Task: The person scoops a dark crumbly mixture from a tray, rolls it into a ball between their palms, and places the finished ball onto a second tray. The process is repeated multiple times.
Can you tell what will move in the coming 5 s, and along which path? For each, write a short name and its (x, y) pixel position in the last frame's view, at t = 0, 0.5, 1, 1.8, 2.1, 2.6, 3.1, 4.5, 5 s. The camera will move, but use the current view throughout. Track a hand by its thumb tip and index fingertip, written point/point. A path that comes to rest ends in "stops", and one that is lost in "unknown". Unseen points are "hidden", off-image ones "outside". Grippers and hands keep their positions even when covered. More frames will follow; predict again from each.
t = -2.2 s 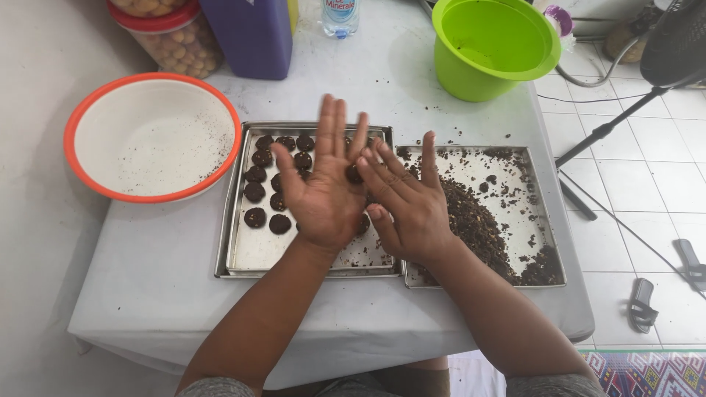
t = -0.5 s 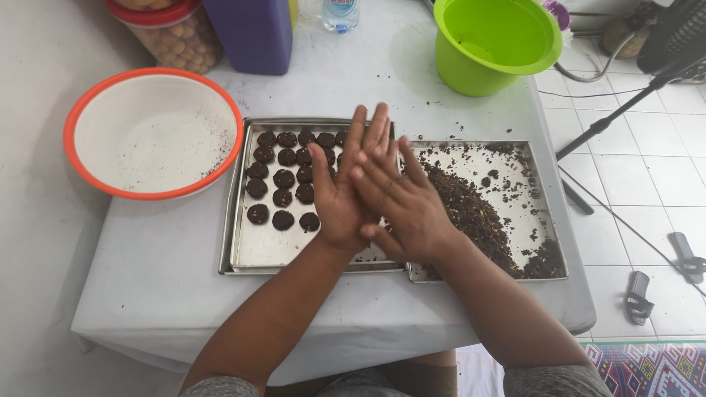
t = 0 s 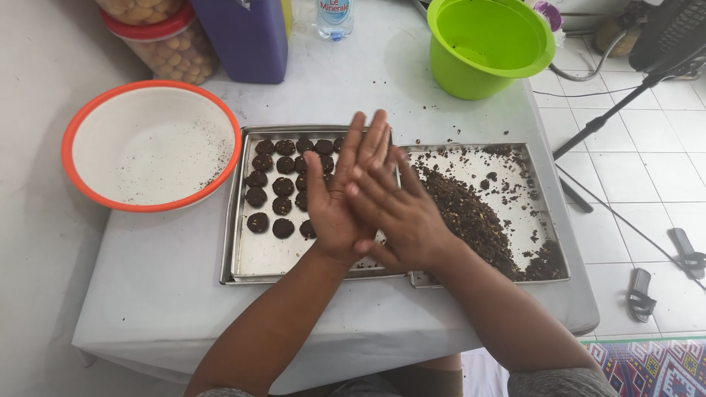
dark chocolate dough ball: hidden hidden hidden (332, 195) (359, 183) (347, 185) (348, 185) stops
left hand: (307, 153)/(363, 113) (317, 157)/(375, 123) (303, 162)/(363, 120) (274, 152)/(324, 107) (295, 153)/(355, 114) (287, 154)/(348, 114) (278, 150)/(336, 112) (281, 153)/(347, 112) (285, 148)/(354, 110)
right hand: (359, 246)/(351, 188) (373, 234)/(358, 176) (376, 240)/(362, 175) (359, 257)/(335, 200) (383, 211)/(364, 166) (367, 231)/(352, 178) (375, 215)/(353, 183) (378, 215)/(354, 181) (374, 223)/(351, 182)

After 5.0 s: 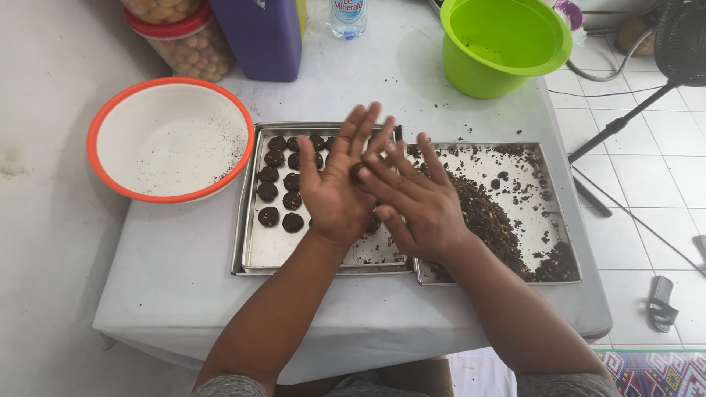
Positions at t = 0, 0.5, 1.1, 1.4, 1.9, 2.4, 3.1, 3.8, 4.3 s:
dark chocolate dough ball: (359, 173) (362, 172) (364, 181) (371, 178) (412, 148) (404, 150) (388, 166) (364, 183) (367, 198)
left hand: (295, 140)/(362, 104) (304, 140)/(375, 106) (303, 141)/(368, 111) (317, 136)/(360, 106) (399, 152)/(406, 133) (400, 156)/(400, 137) (345, 137)/(383, 126) (346, 133)/(375, 120) (329, 152)/(398, 141)
right hand: (379, 215)/(358, 174) (386, 211)/(364, 168) (371, 191)/(362, 174) (379, 186)/(371, 171) (414, 158)/(428, 135) (411, 162)/(419, 136) (394, 178)/(392, 153) (367, 195)/(384, 151) (369, 205)/(378, 146)

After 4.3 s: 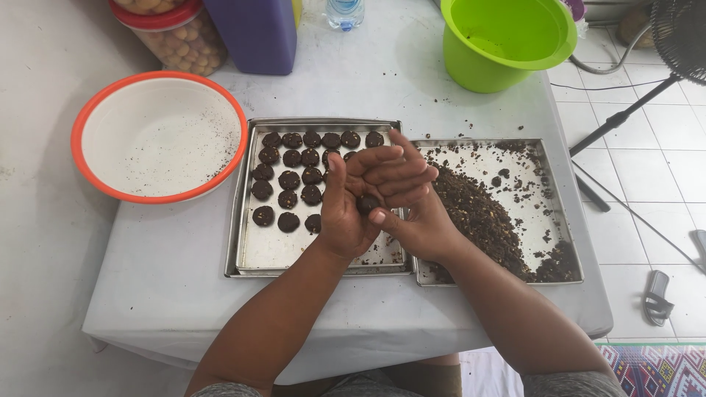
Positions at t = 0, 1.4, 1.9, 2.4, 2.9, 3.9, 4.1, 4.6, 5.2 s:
dark chocolate dough ball: (367, 205) (370, 218) (371, 215) (372, 215) (353, 192) (410, 153) (421, 148) (414, 151) (411, 152)
left hand: (326, 155)/(401, 144) (312, 177)/(413, 146) (298, 171)/(396, 120) (301, 171)/(402, 124) (279, 152)/(353, 104) (388, 159)/(392, 129) (406, 163)/(395, 136) (404, 162)/(395, 138) (403, 159)/(391, 143)
right hand: (370, 212)/(379, 149) (371, 218)/(366, 216) (370, 216)/(370, 195) (369, 217)/(371, 197) (397, 189)/(389, 145) (433, 164)/(425, 146) (444, 158)/(439, 142) (422, 163)/(426, 141) (419, 161)/(425, 147)

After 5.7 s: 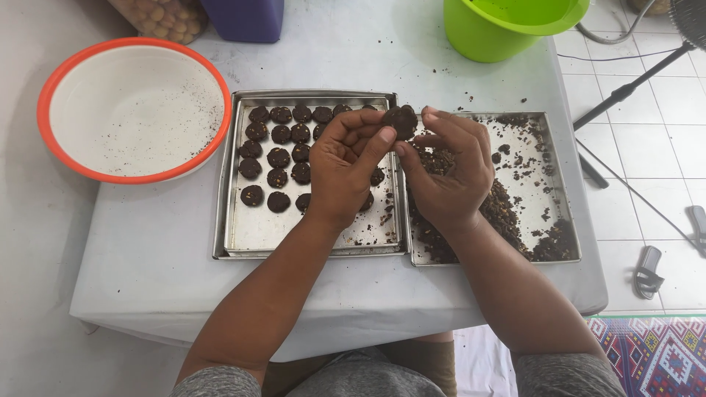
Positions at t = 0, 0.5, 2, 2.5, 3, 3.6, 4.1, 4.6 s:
dark chocolate dough ball: (400, 122) (402, 117) (409, 133) (413, 128) (411, 121) (398, 127) (257, 180) (244, 228)
left hand: (389, 130)/(382, 112) (388, 132)/(383, 109) (400, 143)/(394, 112) (397, 139)/(396, 122) (391, 136)/(388, 111) (391, 133)/(382, 102) (263, 188)/(245, 173) (248, 224)/(239, 221)
right hand: (397, 141)/(427, 118) (402, 137)/(426, 108) (400, 145)/(417, 113) (403, 139)/(420, 113) (407, 138)/(428, 113) (394, 146)/(417, 119) (412, 155)/(409, 134) (399, 162)/(409, 132)

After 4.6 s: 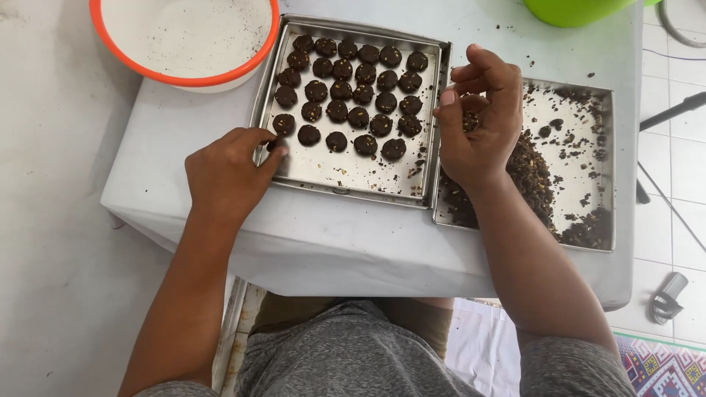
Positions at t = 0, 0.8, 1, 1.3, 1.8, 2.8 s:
dark chocolate dough ball: (276, 144) (286, 142) (287, 144) (299, 119) stops
left hand: (279, 145)/(271, 140) (288, 147)/(278, 151) (293, 151)/(277, 160) (349, 141)/(342, 130) (472, 103)/(481, 90) (462, 118)/(469, 111)
right hand: (452, 92)/(472, 55) (458, 92)/(470, 61) (457, 91)/(462, 64) (493, 84)/(490, 75) (490, 105)/(488, 103) (499, 104)/(494, 99)

